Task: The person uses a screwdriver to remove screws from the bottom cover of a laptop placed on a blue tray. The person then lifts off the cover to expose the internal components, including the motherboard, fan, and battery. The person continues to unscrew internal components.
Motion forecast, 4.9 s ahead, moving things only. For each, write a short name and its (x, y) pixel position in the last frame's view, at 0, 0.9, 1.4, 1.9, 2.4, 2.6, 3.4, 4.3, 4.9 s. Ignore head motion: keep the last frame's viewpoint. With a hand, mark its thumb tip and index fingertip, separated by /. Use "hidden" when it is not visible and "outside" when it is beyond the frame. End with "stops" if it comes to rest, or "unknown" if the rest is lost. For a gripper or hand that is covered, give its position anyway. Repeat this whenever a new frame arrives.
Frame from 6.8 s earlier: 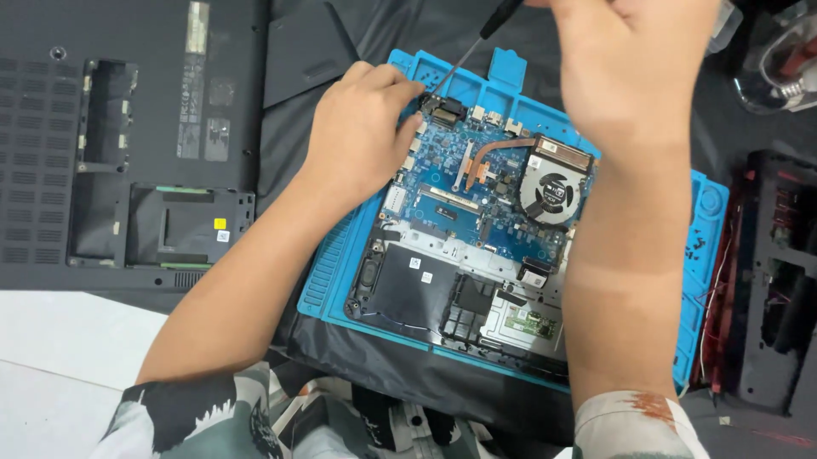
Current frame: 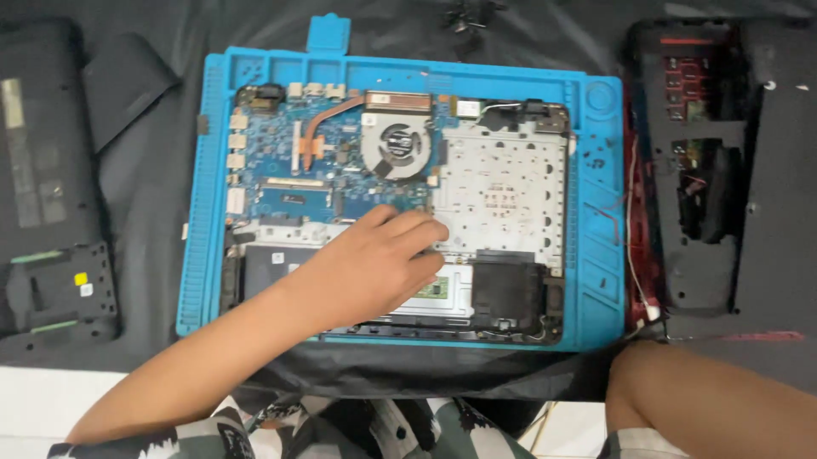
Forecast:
black precision screwdriver with blue handle: hidden hidden hidden (297, 34) (253, 52) (256, 48) (234, 58) (271, 65) (250, 63)
left hand: (424, 283)/(426, 270) (244, 157)/(226, 109) (278, 179)/(290, 150) (283, 185)/(292, 152) (280, 189)/(292, 154) (280, 189)/(292, 154) (280, 191)/(292, 156) (265, 166)/(271, 142) (239, 90)/(242, 48)

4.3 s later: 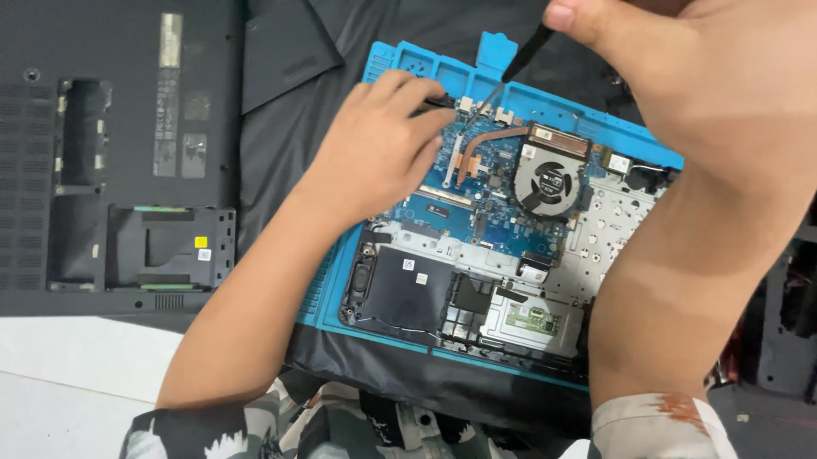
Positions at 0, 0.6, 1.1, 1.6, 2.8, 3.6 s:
black precision screwdriver with blue handle: (529, 51) (536, 49) (516, 26) (529, 27) (523, 34) (542, 27)
left hand: (431, 142)/(448, 120) (510, 75)/(541, 31) (539, 62)/(496, 25) (535, 51)/(521, 12) (536, 68)/(517, 27) (497, 90)/(474, 24)
right hand: (576, 15)/(594, 7) (579, 56)/(560, 12) (598, 32)/(592, 9) (593, 23)/(580, 20) (561, 27)/(562, 16) (616, 12)/outside

